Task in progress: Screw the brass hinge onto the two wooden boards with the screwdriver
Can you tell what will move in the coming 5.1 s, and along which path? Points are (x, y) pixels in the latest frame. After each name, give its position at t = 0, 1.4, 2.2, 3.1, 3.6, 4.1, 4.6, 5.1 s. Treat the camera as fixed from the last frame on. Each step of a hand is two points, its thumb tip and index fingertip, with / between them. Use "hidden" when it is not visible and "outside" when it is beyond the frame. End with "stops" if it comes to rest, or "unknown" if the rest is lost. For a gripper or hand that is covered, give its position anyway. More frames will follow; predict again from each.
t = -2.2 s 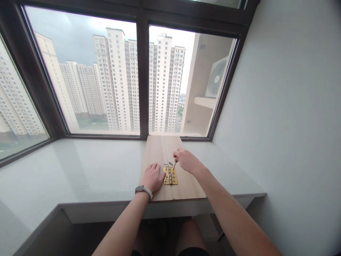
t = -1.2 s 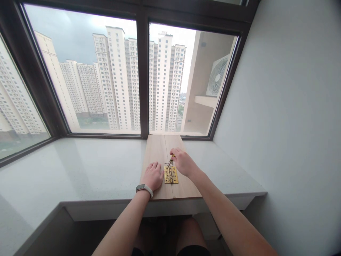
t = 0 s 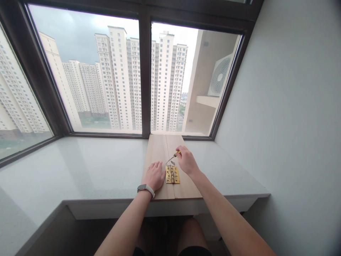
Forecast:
yellow and black screwdriver: (175, 155) (172, 156) (171, 156) (167, 158) (168, 158) stops
left hand: (165, 170)/(163, 163) (162, 166)/(163, 169) (166, 168)/(167, 163) (167, 170)/(169, 167) stops
right hand: (179, 153)/(175, 152) (175, 154)/(173, 153) (170, 153)/(172, 149) (163, 156)/(161, 149) (165, 155)/(163, 148) (166, 155)/(164, 148) (166, 154)/(164, 148) (167, 155)/(167, 151)

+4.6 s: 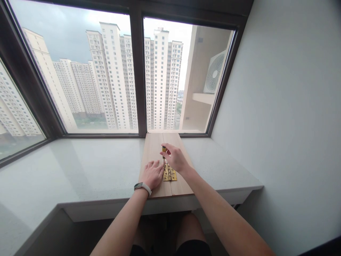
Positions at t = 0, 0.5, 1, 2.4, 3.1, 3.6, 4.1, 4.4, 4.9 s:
right hand: (162, 153)/(160, 146) (163, 153)/(163, 149) (163, 150)/(162, 146) (162, 145)/(164, 148) (162, 145)/(163, 149) (163, 146)/(165, 149) (166, 145)/(163, 149) (165, 145)/(167, 148) (169, 146)/(166, 150)

